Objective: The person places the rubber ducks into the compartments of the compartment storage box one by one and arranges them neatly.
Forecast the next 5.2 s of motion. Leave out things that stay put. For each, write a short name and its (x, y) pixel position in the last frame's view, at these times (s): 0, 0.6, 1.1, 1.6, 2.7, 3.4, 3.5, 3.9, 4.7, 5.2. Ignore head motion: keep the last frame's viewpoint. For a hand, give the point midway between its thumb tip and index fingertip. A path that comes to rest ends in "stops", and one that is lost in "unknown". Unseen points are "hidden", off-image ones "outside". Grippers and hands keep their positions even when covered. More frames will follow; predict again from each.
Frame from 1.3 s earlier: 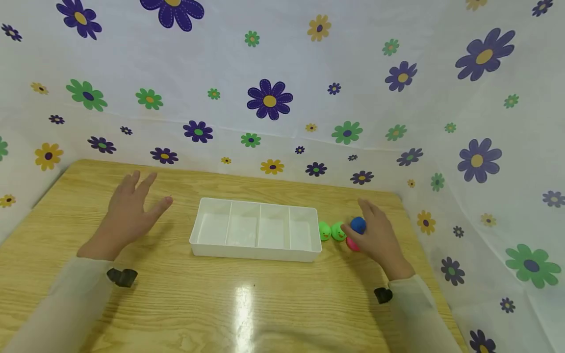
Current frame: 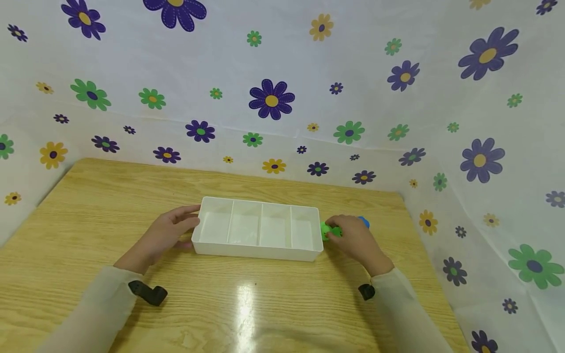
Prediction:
green rubber duck: (325, 231) (329, 227) (332, 212) (291, 203) (216, 219) (210, 228) stops
right hand: (327, 228) (332, 224) (334, 210) (294, 204) (221, 219) (213, 223) (212, 224) (212, 224) (288, 201) (343, 223)

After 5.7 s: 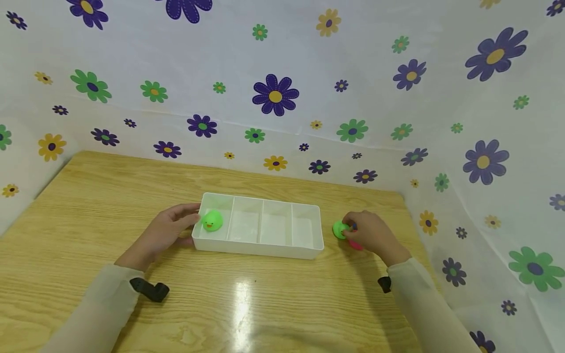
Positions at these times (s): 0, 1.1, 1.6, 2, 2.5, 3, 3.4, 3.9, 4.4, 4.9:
green rubber duck: (341, 229) (341, 229) (338, 215) (322, 209) (293, 206) (259, 209) (242, 217) (243, 222) stops
right hand: (342, 227) (343, 227) (338, 215) (324, 210) (296, 208) (261, 211) (244, 218) stops

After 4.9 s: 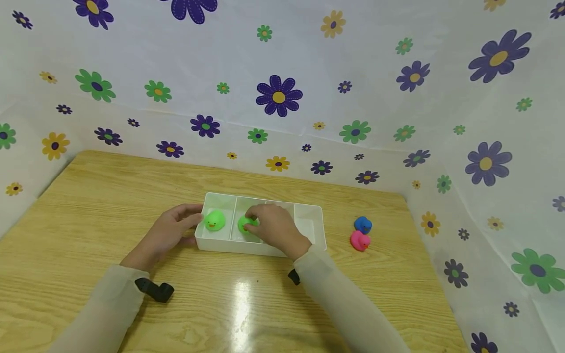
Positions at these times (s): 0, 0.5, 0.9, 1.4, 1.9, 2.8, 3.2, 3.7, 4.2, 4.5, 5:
blue rubber duck: (363, 225) (363, 225) (363, 225) (363, 226) (363, 226) (363, 225) (363, 225) (363, 225) (360, 215) (338, 207) (297, 212)
right hand: (248, 222) (262, 210) (323, 201) (363, 217) (362, 223) (363, 224) (363, 223) (364, 223) (361, 214) (341, 207) (300, 214)

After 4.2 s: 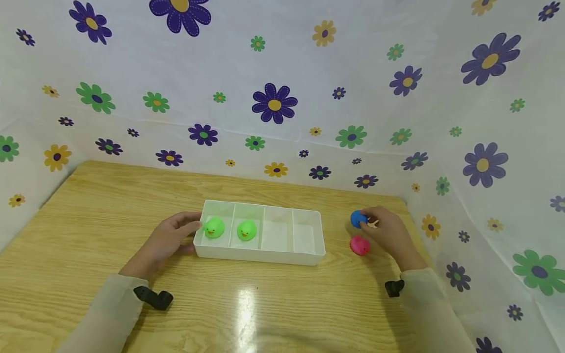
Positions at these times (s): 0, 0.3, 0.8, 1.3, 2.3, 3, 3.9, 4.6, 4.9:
blue rubber duck: (358, 219) (336, 211) (294, 217) (279, 225) (276, 233) stops
right hand: (359, 218) (339, 211) (298, 219) (282, 225) (278, 232) (291, 220) (361, 235) (361, 243) (362, 244)

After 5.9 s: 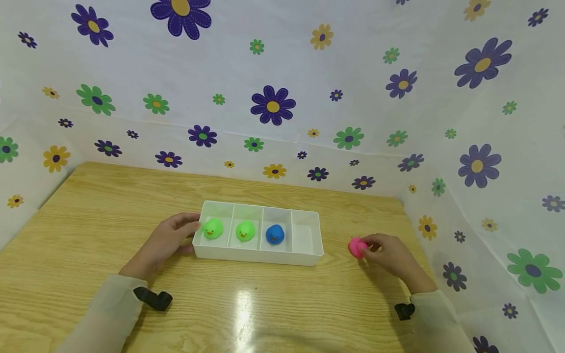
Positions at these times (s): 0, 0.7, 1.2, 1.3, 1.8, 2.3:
pink rubber duck: (358, 248) (348, 235) (324, 217) (316, 221) (304, 234) (302, 236)
right hand: (359, 245) (349, 233) (328, 220) (321, 223) (307, 234) (305, 236)

